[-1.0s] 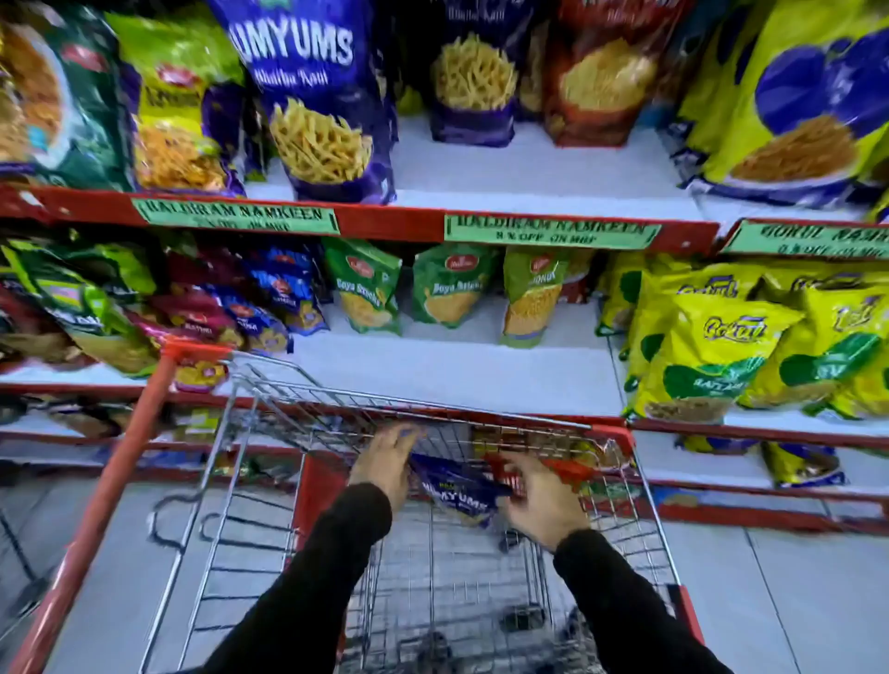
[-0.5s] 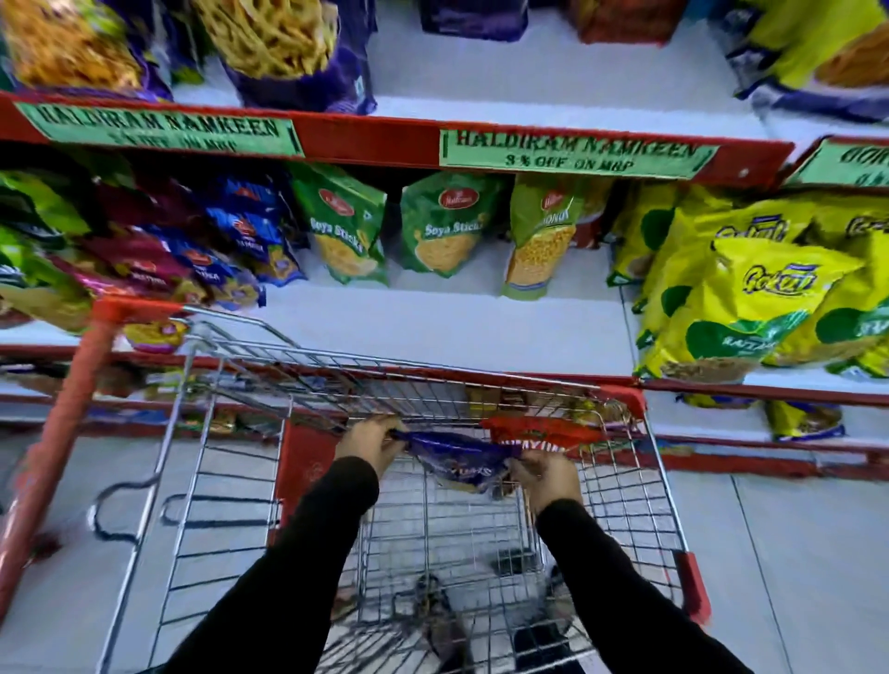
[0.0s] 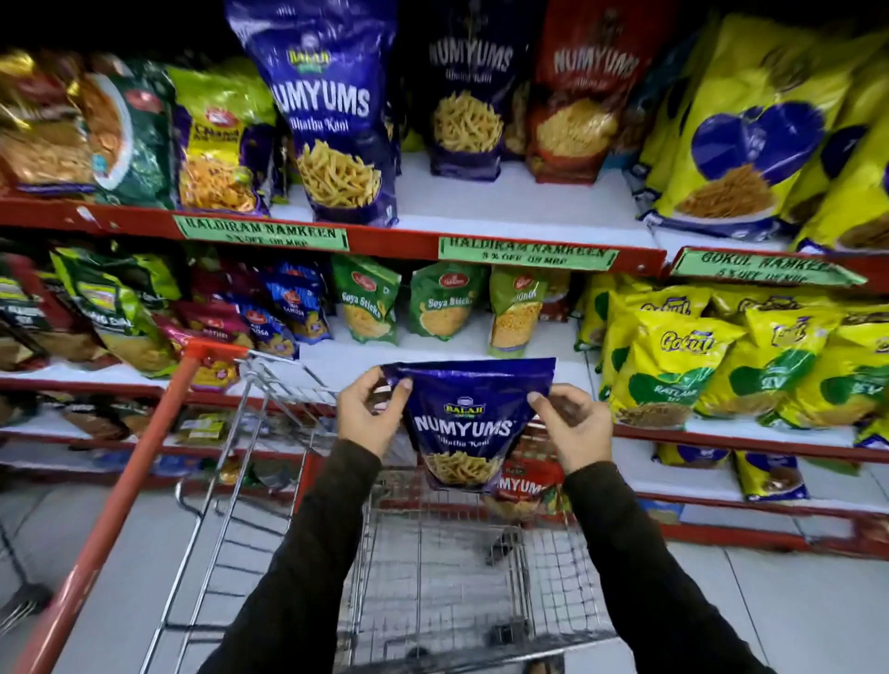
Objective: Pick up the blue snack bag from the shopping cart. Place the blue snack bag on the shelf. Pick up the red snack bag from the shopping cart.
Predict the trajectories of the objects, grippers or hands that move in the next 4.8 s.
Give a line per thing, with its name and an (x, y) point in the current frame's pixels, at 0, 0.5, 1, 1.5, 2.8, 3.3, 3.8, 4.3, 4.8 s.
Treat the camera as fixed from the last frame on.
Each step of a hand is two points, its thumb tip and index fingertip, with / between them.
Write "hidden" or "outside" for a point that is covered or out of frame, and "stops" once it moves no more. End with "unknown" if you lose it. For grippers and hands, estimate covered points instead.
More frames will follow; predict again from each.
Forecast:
blue Numyums snack bag: (465, 424) (519, 190) (510, 115) (482, 117) (473, 133) (482, 122) stops
red Numyums snack bag: (525, 484) (525, 484) (525, 484) (525, 484) (525, 484) (525, 484) (517, 480) (534, 477) (596, 359)
left hand: (406, 382)/(400, 382) (446, 76)/(439, 88) (441, 13)/(445, 29) (429, 25)/(427, 43) (411, 157)/(410, 167) (462, 357)/(471, 352) (458, 477)/(471, 480) (482, 462)/(478, 457) (519, 318)/(516, 312)
right hand: (529, 398)/(531, 394) (614, 111)/(620, 111) (582, 33)/(592, 34) (536, 56)/(547, 57) (503, 184)/(504, 180) (560, 371)/(555, 362) (568, 495)/(555, 489) (568, 473)/(582, 477) (639, 336)/(662, 342)

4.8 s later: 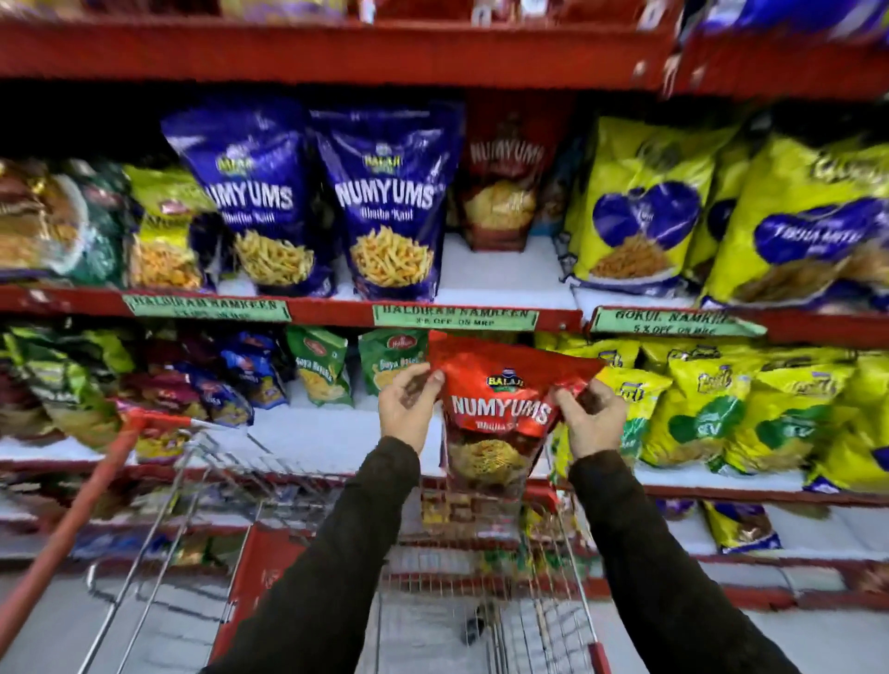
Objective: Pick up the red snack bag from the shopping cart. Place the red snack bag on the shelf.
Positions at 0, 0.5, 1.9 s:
red Numyums snack bag: (500, 417) (560, 213) (528, 194)
left hand: (440, 378)/(436, 372) (487, 181)/(481, 175) (472, 216)/(464, 226)
right hand: (552, 391)/(570, 396) (609, 176)/(617, 193) (551, 210)/(541, 225)

